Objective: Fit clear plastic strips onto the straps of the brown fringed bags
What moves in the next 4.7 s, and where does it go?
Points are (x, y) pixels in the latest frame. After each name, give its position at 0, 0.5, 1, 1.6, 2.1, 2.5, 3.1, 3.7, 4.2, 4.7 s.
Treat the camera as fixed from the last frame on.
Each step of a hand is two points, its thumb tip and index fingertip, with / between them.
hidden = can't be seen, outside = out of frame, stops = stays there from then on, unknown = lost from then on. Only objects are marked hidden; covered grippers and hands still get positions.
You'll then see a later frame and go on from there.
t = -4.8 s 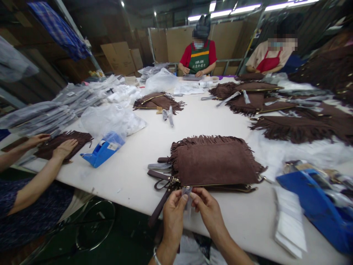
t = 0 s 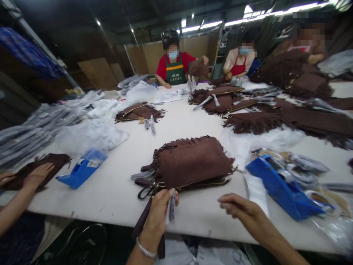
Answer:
short clear plastic sleeve on zipper pull: (172, 206) (173, 208) (173, 209) (175, 209) (175, 209) (179, 210) (179, 210) (180, 209) (183, 205) (185, 213)
left hand: (175, 189)/(177, 193) (172, 193)/(172, 197) (169, 194)/(172, 197) (170, 195)/(172, 199) (172, 196)/(172, 198) (175, 198)/(174, 196) (175, 199)/(175, 197) (178, 200)/(177, 197) (179, 200)/(179, 197) (182, 202)/(185, 199)
right hand: (230, 205)/(224, 202) (179, 195)/(173, 198) (177, 193)/(171, 197) (177, 193)/(171, 190) (177, 193)/(173, 192) (177, 194)/(182, 195) (177, 197)/(177, 198) (182, 203)/(176, 199) (185, 207)/(183, 202) (179, 207)/(184, 209)

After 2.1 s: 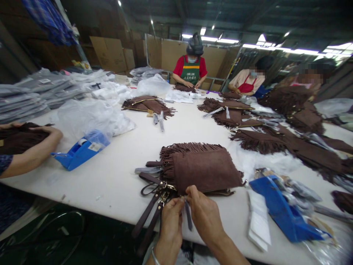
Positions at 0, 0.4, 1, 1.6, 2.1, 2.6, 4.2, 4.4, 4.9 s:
short clear plastic sleeve on zipper pull: (188, 213) (191, 215) (190, 215) (189, 214) (193, 210) (195, 219) (187, 199) stops
left hand: (186, 199)/(185, 201) (189, 202)/(187, 200) (188, 203)/(187, 200) (190, 204)/(188, 200) (193, 205)/(191, 202) (194, 207)/(195, 205) unknown
right hand: (192, 197)/(188, 195) (191, 197)/(194, 199) (191, 201)/(188, 202) (196, 208)/(189, 203) (197, 213)/(194, 208) (195, 212)/(196, 214) (233, 214)/(232, 216) (272, 212)/(274, 217) (255, 187)/(250, 186)

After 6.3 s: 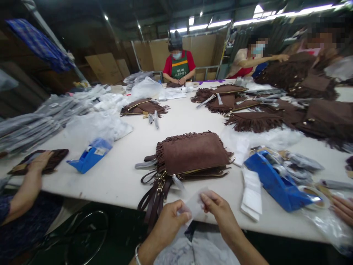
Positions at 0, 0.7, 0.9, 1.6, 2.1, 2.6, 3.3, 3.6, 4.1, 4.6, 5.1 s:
long clear plastic sleeve: (193, 206) (133, 246) (121, 261) (123, 229) (123, 225) (126, 222) (136, 218) (133, 215) (139, 211) (149, 202) (153, 202)
brown wrist strap with gold clasp: (154, 206) (154, 206) (154, 206) (142, 202) (140, 205) (140, 207) (144, 210) (145, 202) (150, 197) (151, 201) (154, 203)
left hand: (189, 216)/(188, 218) (130, 252)/(136, 252) (136, 234)/(133, 238) (124, 228)/(126, 233) (126, 221)/(128, 226) (126, 221)/(129, 223) (141, 214)/(145, 211) (137, 210)/(141, 215) (143, 205)/(147, 208) (155, 189)/(159, 188) (157, 205)/(155, 187)
right hand: (203, 195)/(201, 201) (141, 227)/(146, 232) (139, 223)/(142, 229) (142, 197)/(140, 197) (144, 199)/(142, 201) (146, 199)/(145, 203) (147, 204)/(146, 206) (156, 190)/(153, 188) (158, 181)/(159, 184) (160, 183)/(160, 187) (162, 181)/(162, 187)

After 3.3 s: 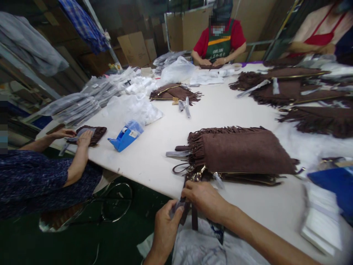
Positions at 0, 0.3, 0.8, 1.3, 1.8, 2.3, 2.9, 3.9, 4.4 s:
long clear plastic sleeve: (175, 209) (173, 206) (179, 203) (191, 197) (193, 197) (195, 200) (196, 186) (203, 176) (205, 181)
brown wrist strap with gold clasp: (181, 202) (183, 195) (188, 191) (190, 196) (192, 199) (193, 201) (191, 194) (197, 188) (198, 194)
left hand: (181, 207)/(184, 204) (178, 202)/(181, 208) (184, 199)/(186, 202) (199, 185)/(200, 184) (198, 202)/(193, 181) (202, 191)/(197, 180) (201, 183)/(197, 174) (209, 173)/(205, 165) (209, 174)/(209, 176)
right hand: (188, 198)/(186, 200) (200, 187)/(195, 183) (202, 178)/(199, 180) (204, 180)/(201, 184) (205, 178)/(203, 184) (206, 180)/(204, 185) (208, 171)/(205, 180) (209, 179)/(203, 180) (210, 182)/(200, 184)

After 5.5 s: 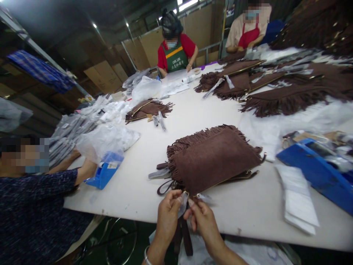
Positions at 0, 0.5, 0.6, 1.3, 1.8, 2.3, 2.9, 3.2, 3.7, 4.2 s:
long clear plastic sleeve: (183, 204) (183, 203) (182, 204) (182, 206) (179, 229) (180, 227) (181, 228) (182, 230) (183, 229) (186, 226)
brown wrist strap with gold clasp: (181, 213) (182, 214) (181, 214) (180, 215) (179, 229) (180, 231) (180, 231) (181, 232) (183, 232) (186, 230)
left hand: (181, 197)/(183, 194) (180, 196)/(182, 190) (179, 199)/(181, 193) (181, 206)/(183, 198) (183, 205)/(185, 199) (186, 202)/(187, 197) (186, 190)/(186, 189) (189, 185)/(188, 191) (185, 198)/(187, 196) (187, 200)/(184, 201)
right hand: (190, 200)/(186, 203) (189, 200)/(189, 203) (190, 199)/(190, 205) (191, 201)/(190, 206) (191, 203)/(190, 207) (189, 207)/(188, 211) (191, 204)/(190, 208) (192, 203)/(191, 206) stops

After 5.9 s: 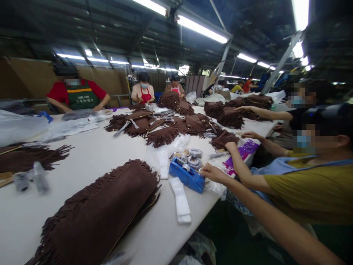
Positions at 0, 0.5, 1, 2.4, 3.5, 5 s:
right hand: (200, 173)/(204, 176) (206, 176)/(208, 178) (198, 202)/(198, 202) outside outside outside

